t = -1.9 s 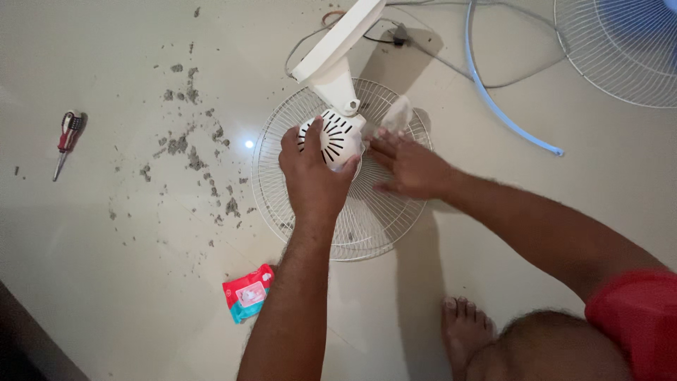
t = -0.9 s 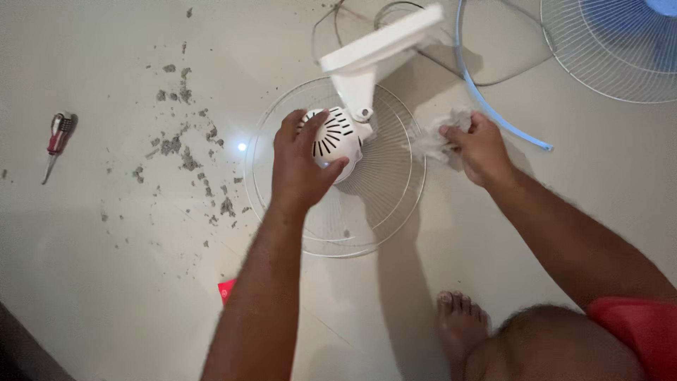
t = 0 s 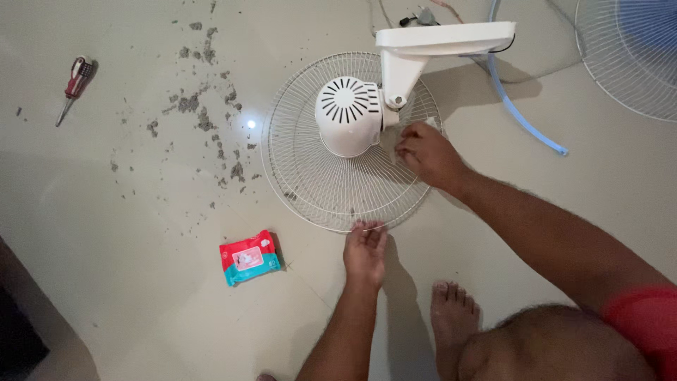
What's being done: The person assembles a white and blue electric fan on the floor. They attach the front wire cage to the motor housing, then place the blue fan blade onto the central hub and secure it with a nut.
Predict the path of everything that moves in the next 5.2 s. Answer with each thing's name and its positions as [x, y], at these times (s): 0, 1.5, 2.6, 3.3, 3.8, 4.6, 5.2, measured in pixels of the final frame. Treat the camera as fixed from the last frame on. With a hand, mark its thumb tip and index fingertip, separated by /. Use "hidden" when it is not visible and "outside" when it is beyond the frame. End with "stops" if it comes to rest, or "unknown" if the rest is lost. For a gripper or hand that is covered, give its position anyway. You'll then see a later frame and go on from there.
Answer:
white fan body with wire cage: [358, 125] [343, 111] [342, 108] [344, 110] [341, 109] [343, 106] [338, 111]
white wet wipe: [421, 129] [358, 151] [377, 192] [365, 187] [347, 172] [346, 180] [423, 135]
left hand: [358, 225]/[364, 220] [303, 210]/[324, 206] [299, 200]/[323, 191] [288, 210]/[323, 181] [275, 215]/[323, 177] [294, 205]/[323, 179] [290, 208]/[308, 185]
right hand: [403, 159]/[398, 151] [361, 201]/[348, 146] [380, 271]/[359, 213] [368, 257]/[345, 198] [333, 236]/[316, 188] [366, 242]/[334, 207] [419, 148]/[418, 127]

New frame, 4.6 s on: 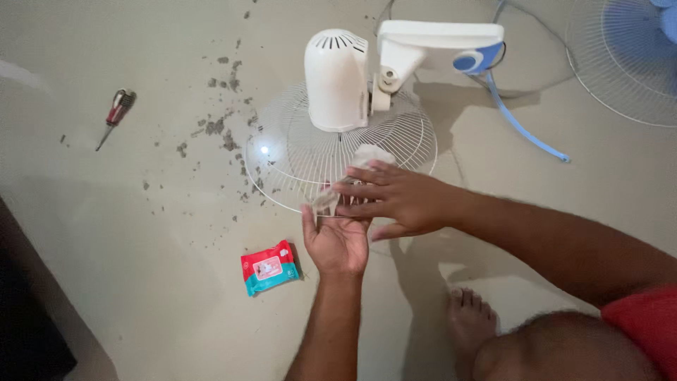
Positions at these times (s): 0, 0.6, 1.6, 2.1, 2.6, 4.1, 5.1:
white fan body with wire cage: [347, 116] [343, 121] [358, 109] [359, 114] [353, 113] [363, 121] [360, 122]
white wet wipe: [352, 175] [419, 138] [439, 180] [466, 183] [473, 172] hidden [379, 155]
left hand: [303, 209]/[330, 185] [299, 213]/[316, 192] [300, 182]/[290, 154] [348, 179]/[320, 157] [339, 175]/[313, 151] [361, 186]/[332, 161] [356, 192]/[333, 169]
right hand: [373, 241]/[341, 208] [420, 153]/[417, 134] [446, 153]/[447, 163] [452, 184]/[446, 174] [490, 139]/[481, 136] [378, 165]/[379, 133] [392, 248]/[384, 178]

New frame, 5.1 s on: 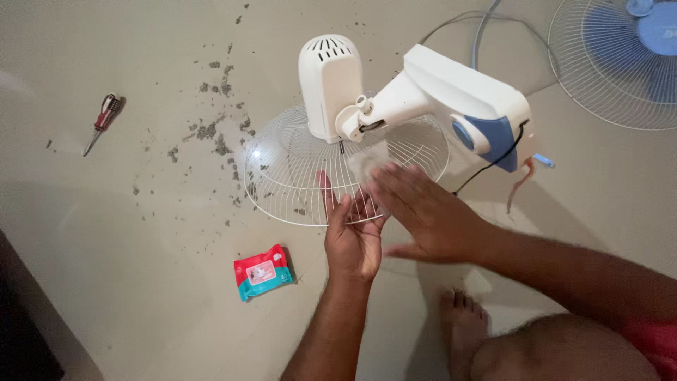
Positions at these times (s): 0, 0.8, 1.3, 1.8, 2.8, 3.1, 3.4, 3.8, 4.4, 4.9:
white wet wipe: [369, 162] [369, 150] [393, 140] [420, 140] [380, 145] [427, 141] [436, 142] [446, 144] [420, 135] hidden
left hand: [347, 199]/[323, 175] [320, 196]/[321, 170] [322, 196]/[325, 171] [321, 196]/[322, 172] [322, 199]/[322, 174] [319, 198]/[320, 174] [323, 198]/[324, 175] [314, 197]/[316, 171] [317, 196]/[320, 172] [320, 200]/[323, 178]
right hand: [385, 254]/[375, 185] [377, 239]/[367, 159] [390, 208]/[396, 150] [429, 161]/[415, 149] [387, 157]/[378, 139] [430, 178]/[430, 171] [396, 143]/[394, 135] [449, 155]/[443, 136] [429, 156]/[421, 145] [392, 133]/[385, 125]

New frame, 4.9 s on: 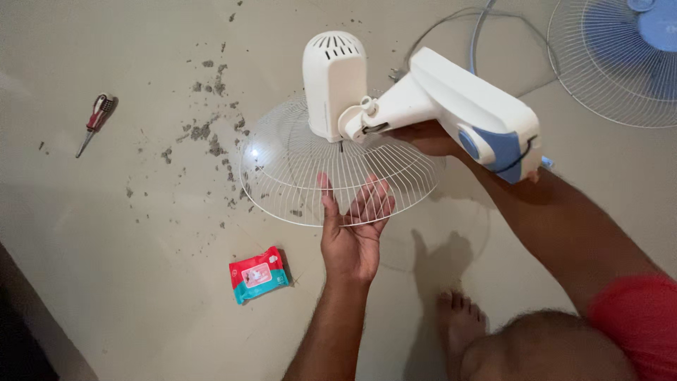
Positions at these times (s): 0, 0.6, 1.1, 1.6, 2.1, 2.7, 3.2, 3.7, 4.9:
white fan body with wire cage: [350, 129] [354, 136] [365, 136] [374, 153] [373, 152] [375, 108] [408, 91] [384, 147] [388, 120]
white wet wipe: hidden hidden [440, 188] [394, 194] [381, 163] [359, 116] [454, 0] [433, 45] [335, 176]
left hand: [321, 198]/[324, 175] [328, 204]/[330, 180] [346, 204]/[345, 181] [374, 224]/[375, 211] [364, 229]/[361, 217] [387, 202]/[388, 179] [367, 158]/[344, 129] [315, 211]/[313, 197] [346, 203]/[325, 181]
right hand: [393, 129]/[386, 121] [425, 130]/[425, 121] [450, 213]/[453, 196] [399, 211]/[394, 190] [377, 211]/[365, 184] [341, 213]/[329, 138] outside [445, 38]/[424, 31] [351, 209]/[334, 176]

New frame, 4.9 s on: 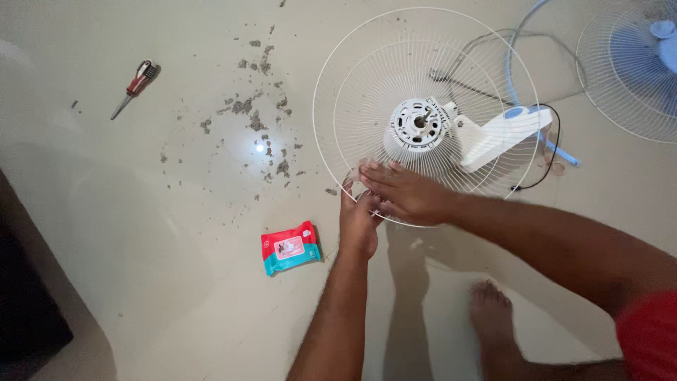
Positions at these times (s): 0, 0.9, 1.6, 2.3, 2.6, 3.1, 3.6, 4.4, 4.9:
white wet wipe: [365, 174] [421, 175] [386, 165] [372, 171] [383, 167] [443, 111] [402, 118] [418, 128] [434, 104]
left hand: [373, 201]/[350, 179] [374, 193]/[357, 173] [359, 181]/[358, 166] [344, 182]/[368, 164] [365, 177]/[367, 165] [378, 188]/[366, 169] [377, 188]/[363, 171] [375, 192]/[363, 174] [371, 195]/[357, 175]
right hand: [378, 207]/[363, 173] [433, 167]/[425, 154] [395, 204]/[386, 171] [374, 191]/[364, 156] [387, 178]/[380, 166] [444, 138]/[432, 117] [407, 140]/[399, 128] [423, 149]/[416, 135] [438, 107]/[436, 100]

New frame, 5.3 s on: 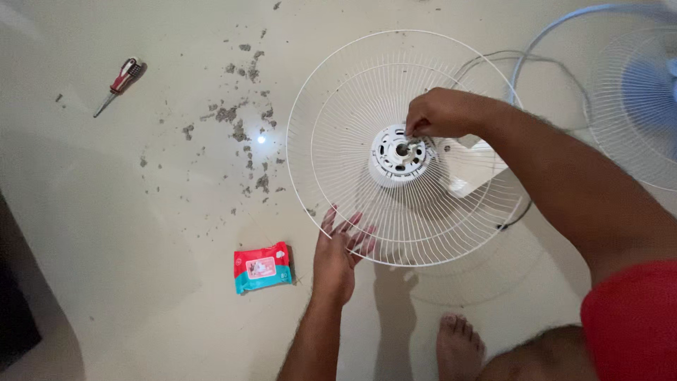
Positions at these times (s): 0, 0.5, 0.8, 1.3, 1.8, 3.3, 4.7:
white wet wipe: [414, 141] [394, 138] [387, 141] [379, 154] [421, 141] [378, 182] [376, 213]
left hand: [344, 238]/[333, 207] [349, 241]/[336, 209] [349, 241]/[335, 208] [348, 240]/[335, 209] [346, 239]/[334, 207] [348, 232]/[336, 205] [358, 221]/[362, 220]
right hand: [410, 138]/[408, 135] [391, 144]/[392, 140] [389, 146]/[392, 139] [384, 160]/[386, 151] [420, 140]/[419, 135] [380, 189]/[382, 186] [394, 206]/[390, 202]

